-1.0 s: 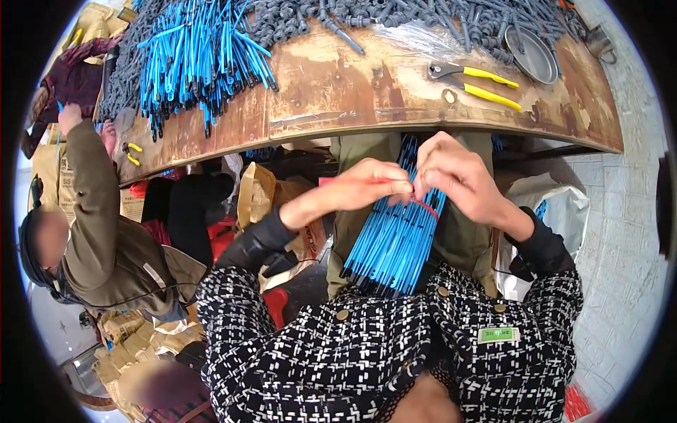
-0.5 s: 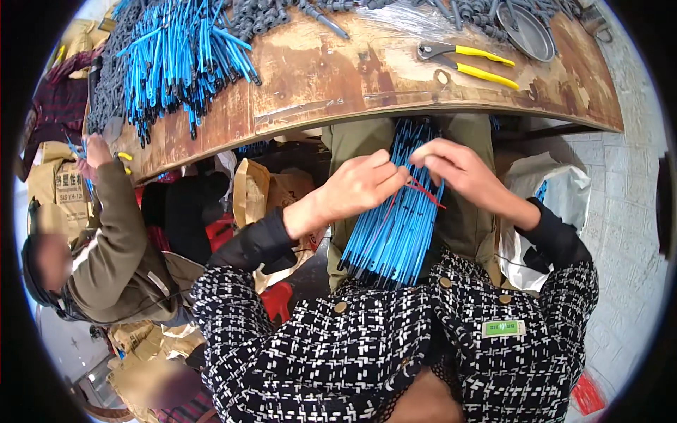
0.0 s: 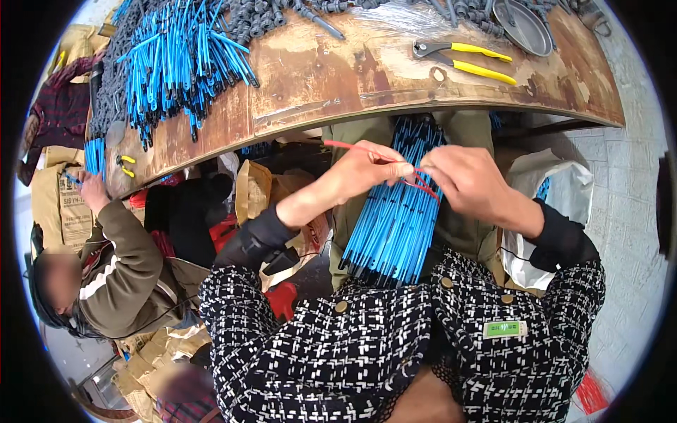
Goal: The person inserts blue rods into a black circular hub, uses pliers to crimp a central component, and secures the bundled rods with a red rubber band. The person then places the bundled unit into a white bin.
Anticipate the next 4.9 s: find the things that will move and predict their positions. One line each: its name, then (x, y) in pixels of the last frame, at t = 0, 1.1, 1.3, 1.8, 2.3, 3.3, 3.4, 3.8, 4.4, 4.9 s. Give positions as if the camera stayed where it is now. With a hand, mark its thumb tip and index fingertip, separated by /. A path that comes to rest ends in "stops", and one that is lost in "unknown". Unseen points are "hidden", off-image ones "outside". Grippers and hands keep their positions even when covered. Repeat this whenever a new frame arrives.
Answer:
bundle of blue rods with black tips: (398, 209) (400, 209) (399, 210) (400, 211) (404, 209) (401, 208) (402, 208) (403, 206) (400, 200) (386, 195)
red band: (417, 182) (414, 183) (415, 185) (413, 187) (427, 194) (425, 191) (421, 189) (425, 190) (411, 188) (376, 172)
left hand: (409, 170)/(407, 168) (388, 176)/(382, 177) (400, 166)/(392, 177) (407, 159)/(390, 178) (417, 154)/(416, 175) (418, 186)/(413, 186) (415, 187)/(412, 186) (418, 173)/(415, 173) (388, 178)/(379, 175) (327, 170)/(327, 151)
right hand: (431, 176)/(431, 171) (444, 191)/(442, 186) (433, 183)/(431, 192) (429, 178)/(438, 189) (454, 190)/(454, 202) (435, 206)/(437, 201) (437, 197)/(440, 193) (429, 178)/(425, 170) (442, 203)/(437, 192) (406, 193)/(389, 179)

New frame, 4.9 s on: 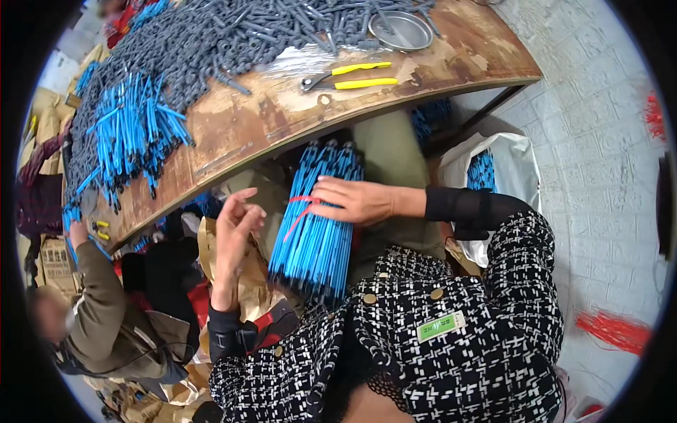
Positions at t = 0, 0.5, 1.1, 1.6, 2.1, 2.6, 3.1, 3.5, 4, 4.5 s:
bundle of blue rods with black tips: (317, 220) (445, 113) hidden hidden hidden hidden hidden hidden hidden hidden
few blue rods with black tips: hidden hidden hidden hidden hidden hidden hidden (507, 199) (465, 185) (451, 157)
left hand: (260, 208)/(258, 192) (290, 225)/(292, 210) (381, 196)/(388, 191) (385, 203)/(387, 201) (407, 200)/(408, 200) (385, 203)/(388, 202) (413, 183)/(417, 184) (495, 176)/(493, 151) (464, 168)/(464, 166) (462, 130)/(462, 126)
right hand: (337, 215)/(315, 205) (398, 112)/(394, 94) (478, 197)/(461, 197) (447, 214)/(453, 209) (478, 201)/(484, 196) (470, 208)/(472, 209) (496, 197)/(497, 192) (513, 190)/(505, 186) (473, 194)/(474, 193) (503, 191)/(504, 193)

